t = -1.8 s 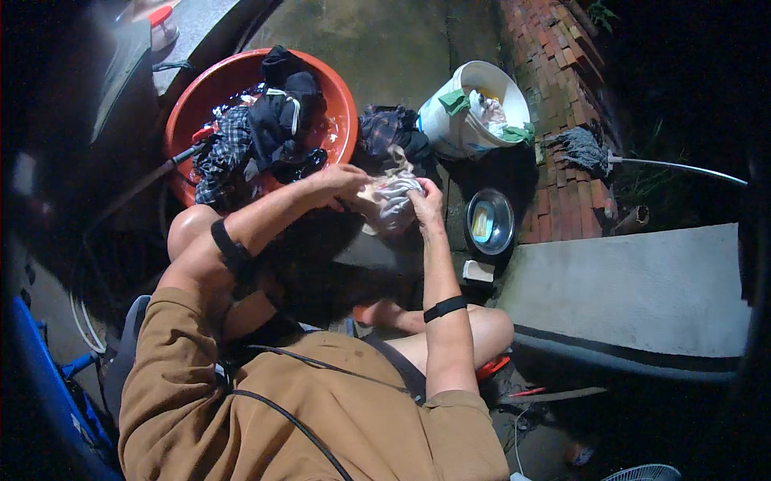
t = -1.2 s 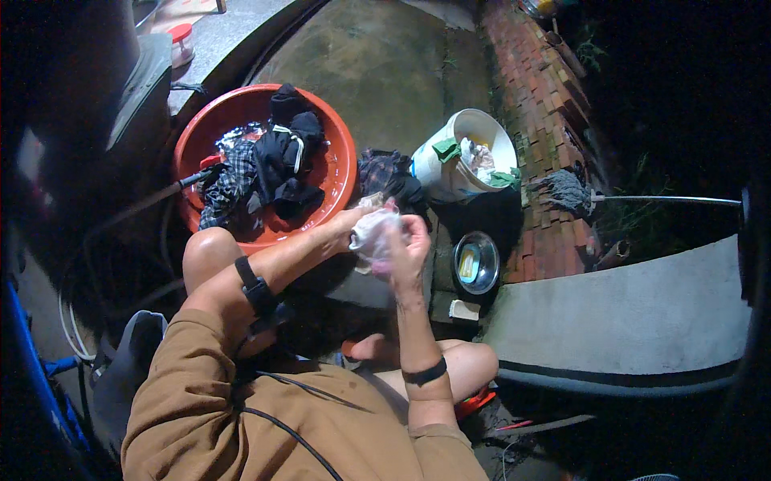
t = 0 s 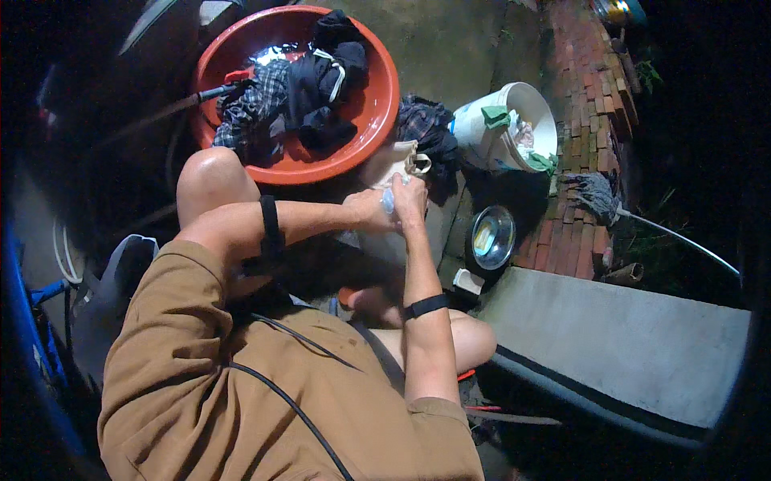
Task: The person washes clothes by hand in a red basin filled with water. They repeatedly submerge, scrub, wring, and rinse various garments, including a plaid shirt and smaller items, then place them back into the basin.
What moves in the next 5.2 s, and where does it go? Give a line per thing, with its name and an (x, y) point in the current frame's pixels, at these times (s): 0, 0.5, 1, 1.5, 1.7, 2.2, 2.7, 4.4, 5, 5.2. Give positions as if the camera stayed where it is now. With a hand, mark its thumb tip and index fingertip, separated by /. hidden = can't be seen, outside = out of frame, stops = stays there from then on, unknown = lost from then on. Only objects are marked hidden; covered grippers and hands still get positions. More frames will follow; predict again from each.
white and red garment: (389, 202) (351, 91) (307, 123) stops
small pink garment: hidden (409, 206) (408, 203) (421, 174) (393, 186) (402, 182) (381, 171) (289, 81) stops
cream bra: (395, 164) (395, 164) (395, 164) (395, 164) (395, 164) (395, 164) (395, 164) (392, 175) (322, 49) (256, 62)
left hand: (398, 229)/(383, 211) (344, 121)/(336, 80) (382, 154)/(379, 136) (423, 140)/(427, 181) (419, 139)/(422, 178) (405, 209)/(407, 212) (380, 187)/(365, 176) (397, 156)/(398, 161) (317, 11)/(316, 18) (303, 65)/(292, 48)
right hand: (395, 170)/(400, 180) (406, 210)/(425, 209) (406, 204)/(424, 196) (440, 191)/(440, 183) (416, 194)/(411, 185) (428, 170)/(400, 163) (394, 147)/(385, 159) (415, 162)/(399, 161) (407, 130)/(419, 121) (396, 142)/(413, 110)

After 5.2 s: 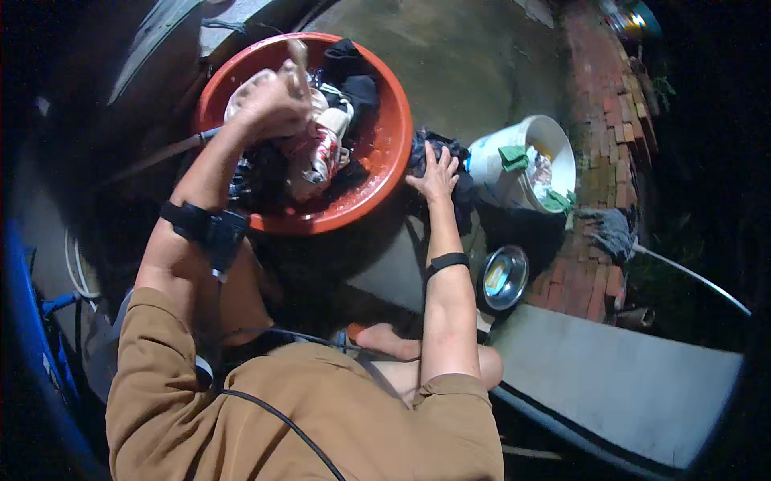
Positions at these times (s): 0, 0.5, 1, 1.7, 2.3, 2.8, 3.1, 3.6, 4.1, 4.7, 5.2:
dark plaid shirt: (434, 152) (449, 165) (430, 55) (347, 122) (370, 129) (387, 141) (372, 149) (389, 122) (356, 131) (352, 204) (352, 204)
black garment: (449, 207) (449, 207) (449, 207) (449, 190) (396, 26) (328, 89) (334, 128) stops
red plastic basin: (304, 132) (304, 132) (304, 132) (304, 132) (304, 132) (304, 132) (304, 132) (304, 132) (310, 137) (309, 151) (308, 182)
left hand: (307, 105)/(296, 83) (337, 144)/(332, 123) (378, 70)/(412, 106) (309, 73)/(289, 86) (311, 57)/(318, 84) (315, 126)/(298, 82) (308, 160)/(312, 105) (306, 147)/(312, 99) (317, 176)/(307, 121) (294, 263)/(309, 194) (289, 235)/(299, 206)
right hand: (409, 180)/(427, 146) (489, 152)/(494, 144) (573, 42)/(551, 9) (428, 198)/(433, 184) (453, 20)/(481, 18) (440, 161)/(458, 163) (413, 147)/(429, 134) (465, 98)/(472, 89) (392, 151)/(409, 148) (383, 198)/(400, 200) (390, 242)/(402, 248)

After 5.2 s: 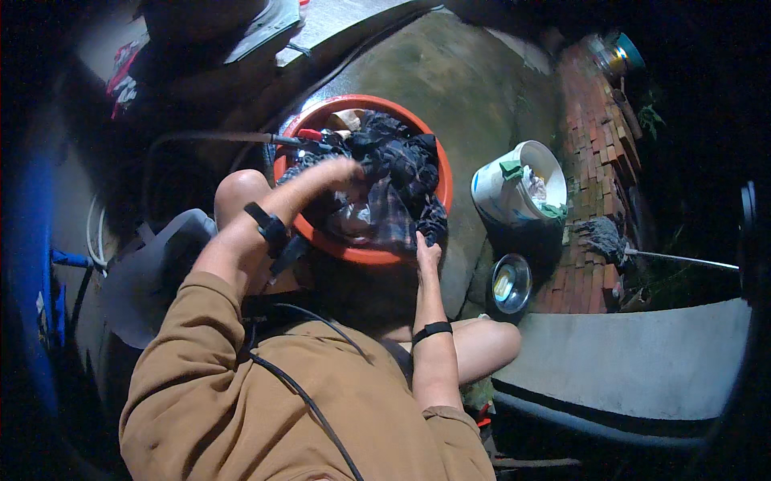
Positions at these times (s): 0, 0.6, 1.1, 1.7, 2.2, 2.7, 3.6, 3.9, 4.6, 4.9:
dark plaid shirt: (395, 207) (401, 178) (395, 195) (408, 184) hidden hidden hidden hidden hidden (378, 126)
black garment: (388, 144) (388, 144) (388, 144) (388, 144) (388, 144) (388, 144) (381, 154) (380, 164) (395, 171) (389, 195)
blue and white checked garment: (301, 171) (301, 186) (308, 185) (315, 168) (315, 168) (328, 191) (342, 203) (331, 183) stops
left hand: (349, 201)/(358, 186) (339, 224)/(353, 172) (341, 206)/(349, 178) (388, 170)/(377, 167) (357, 213)/(361, 165) (368, 206)/(363, 183) (386, 225)/(376, 215) (379, 170)/(368, 169) (388, 205)/(386, 179) (386, 186)/(384, 166)
right hand: (418, 231)/(426, 243) (376, 200)/(400, 175) (393, 191)/(403, 176) (366, 203)/(369, 196) (394, 202)/(416, 182) (386, 214)/(407, 197) (399, 170)/(411, 150) (392, 208)/(397, 180) (390, 208)/(411, 188) (394, 182)/(414, 169)

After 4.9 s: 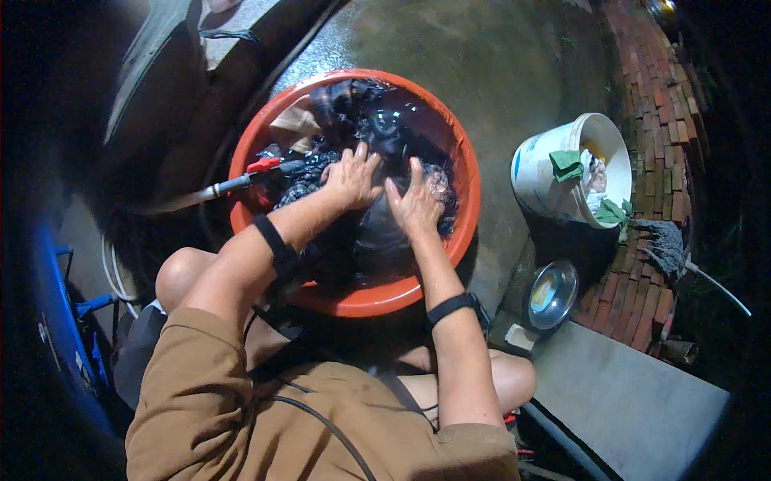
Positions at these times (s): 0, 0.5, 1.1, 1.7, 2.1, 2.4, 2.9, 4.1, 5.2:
cream bra: (296, 124) (296, 124) (296, 124) (296, 124) (296, 124) (296, 124) (319, 138) (355, 148) (360, 164)
dark plaid shirt: (352, 102) (352, 102) (352, 102) (352, 102) (352, 102) (352, 102) (396, 143) (415, 160) (415, 160)
black garment: (376, 228) (383, 223) (379, 241) (368, 233) (375, 230) (378, 236) (383, 247) (357, 265) (357, 265)
hose with red valve: (258, 176) (258, 176) (258, 176) (258, 176) (258, 176) (258, 176) (258, 176) (258, 176) (267, 150)
left hand: (378, 191)/(372, 157) (393, 157)/(384, 126) (394, 217)/(396, 187) (349, 266)/(362, 185) (372, 222)/(379, 154) (381, 213)/(382, 148) (383, 227)/(376, 191) (382, 180)/(362, 160) (258, 173)/(259, 152)
right hand: (388, 185)/(418, 159) (402, 154)/(428, 138) (429, 207)/(437, 193) (378, 230)/(398, 195) (384, 189)/(396, 156) (377, 109)/(401, 96) (390, 149)/(398, 136) (388, 192)/(416, 167) (355, 138)/(367, 117)

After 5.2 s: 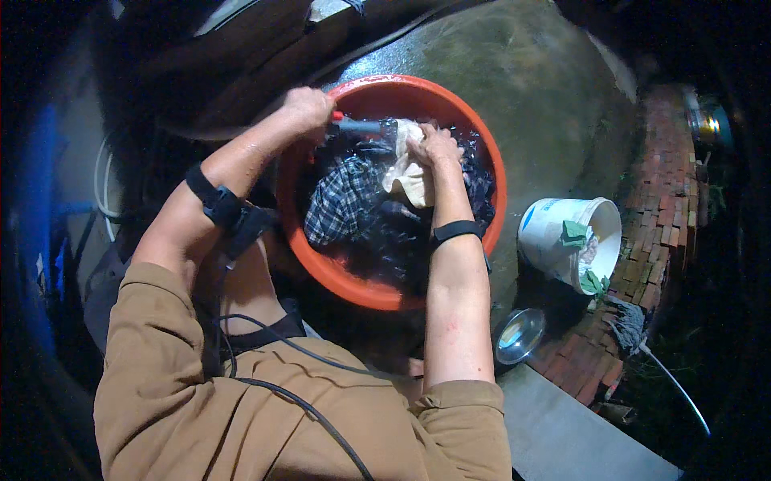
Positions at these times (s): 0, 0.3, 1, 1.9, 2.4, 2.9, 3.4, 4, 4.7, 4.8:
cream bra: (408, 168) (411, 202) (401, 125) stops
hose with red valve: (337, 123) (327, 100) (313, 147) (281, 134) (277, 141) (311, 103) (291, 121) (281, 135) stops
gray garment: (367, 144) (367, 144) (350, 165) (420, 238) (374, 209) (369, 200) (372, 205) (410, 212) (413, 164) (413, 164)
left hand: (312, 138)/(318, 119) (306, 116)/(315, 98) (300, 164)/(304, 136) (377, 196)/(393, 138) (234, 153)/(250, 105) (276, 81)/(275, 59) (255, 117)/(257, 98) (390, 243)/(405, 172) (397, 190)/(392, 142) (398, 190)/(393, 139)
right hand: (407, 142)/(422, 127) (422, 175)/(435, 167) (355, 172)/(375, 133) (470, 259)/(486, 253) (420, 219)/(434, 193) (387, 226)/(398, 194) (386, 227)/(398, 197) (413, 220)/(436, 195) (424, 154)/(447, 136) (425, 153)/(447, 135)

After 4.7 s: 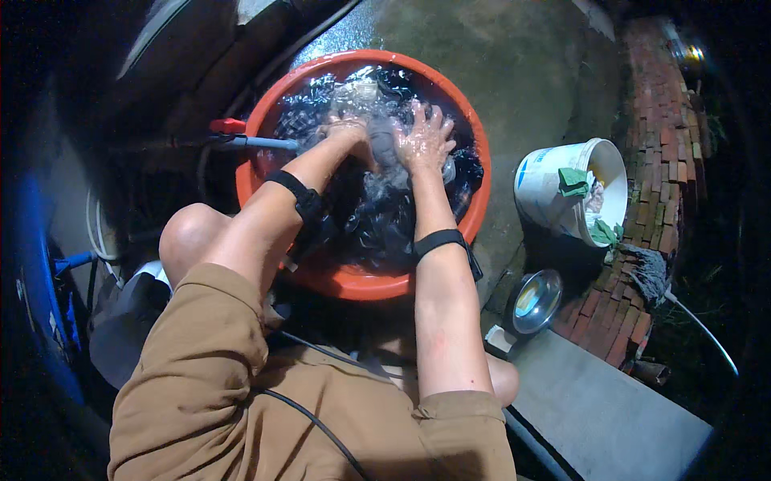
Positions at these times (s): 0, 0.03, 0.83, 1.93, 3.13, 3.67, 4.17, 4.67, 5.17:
dark plaid shirt: (458, 168) (458, 168) (458, 168) (458, 168) (403, 204) (401, 222) stops
black garment: (376, 222) (376, 222) (376, 222) (376, 222) (376, 222) (409, 146) (421, 224) (403, 177) (414, 113)
gray garment: (383, 142) (383, 142) (391, 216) (373, 180) (335, 232) stops
left hand: (372, 173)/(359, 124) (373, 172)/(359, 120) (372, 240)/(373, 210) (373, 210)/(365, 152) (356, 248)/(363, 236) (397, 155)/(391, 140) (402, 227)/(385, 210) (366, 267)/(395, 188) (394, 177)/(408, 119)
right hand: (394, 129)/(414, 105) (393, 127)/(415, 104) (413, 246)/(410, 234) (380, 187)/(397, 154) (422, 177)/(444, 153) (411, 163)/(415, 150) (386, 290)/(397, 289) (390, 212)/(406, 176) (401, 141)/(418, 118)

